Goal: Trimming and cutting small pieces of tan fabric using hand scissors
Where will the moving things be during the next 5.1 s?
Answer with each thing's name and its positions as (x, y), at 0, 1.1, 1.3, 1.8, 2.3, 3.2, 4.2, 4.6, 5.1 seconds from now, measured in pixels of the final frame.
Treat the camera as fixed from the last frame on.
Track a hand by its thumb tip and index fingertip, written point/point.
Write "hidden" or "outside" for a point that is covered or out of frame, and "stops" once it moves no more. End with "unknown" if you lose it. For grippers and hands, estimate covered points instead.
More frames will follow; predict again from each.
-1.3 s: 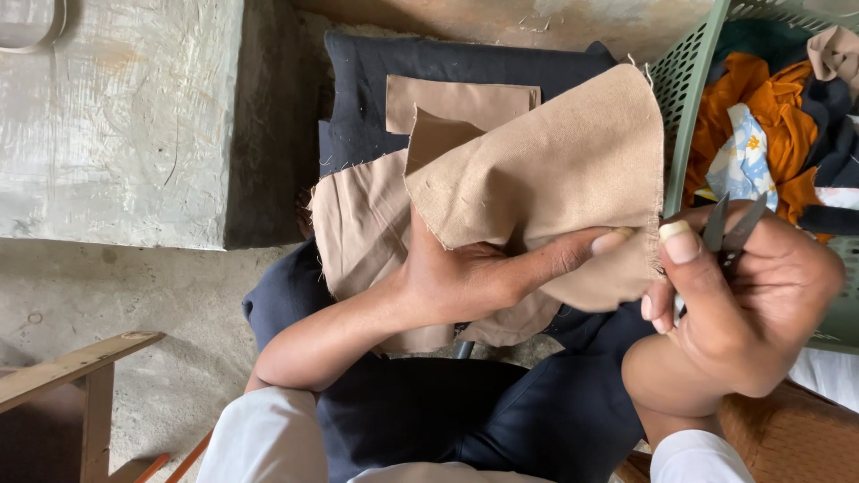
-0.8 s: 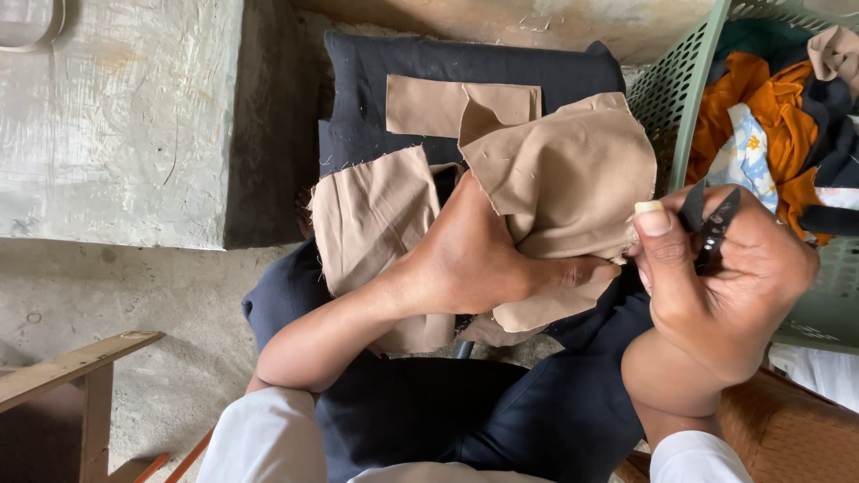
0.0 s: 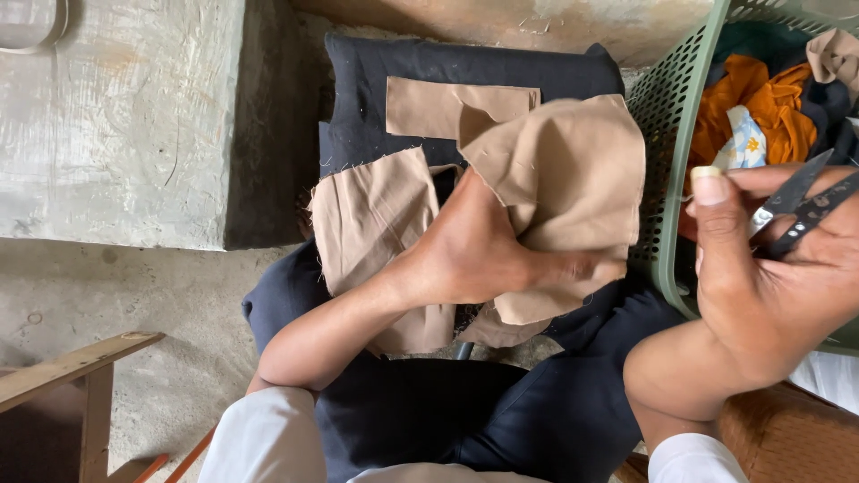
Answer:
large tan fabric piece: (564, 195) (539, 138) (578, 174) (600, 211) (591, 227) (584, 238) (558, 173) (568, 186) (587, 201)
black thread snips: (799, 212) (687, 244) (736, 222) (774, 198) (775, 174) (740, 153) (762, 199) (780, 189) (764, 174)
left hand: (588, 267)/(570, 130) (565, 175)/(558, 140) (590, 224)/(560, 245) (603, 307)/(615, 150) (594, 300)/(621, 176) (575, 306)/(584, 235) (569, 245)/(585, 135) (574, 240)/(596, 157) (585, 284)/(612, 160)
right hand: (710, 164)/(729, 182) (611, 260)/(638, 233) (693, 219)/(676, 197) (707, 159)/(702, 245) (717, 142)/(692, 179) (690, 136)/(685, 165) (688, 189)/(692, 195) (711, 177)/(698, 161) (684, 141)/(686, 206)

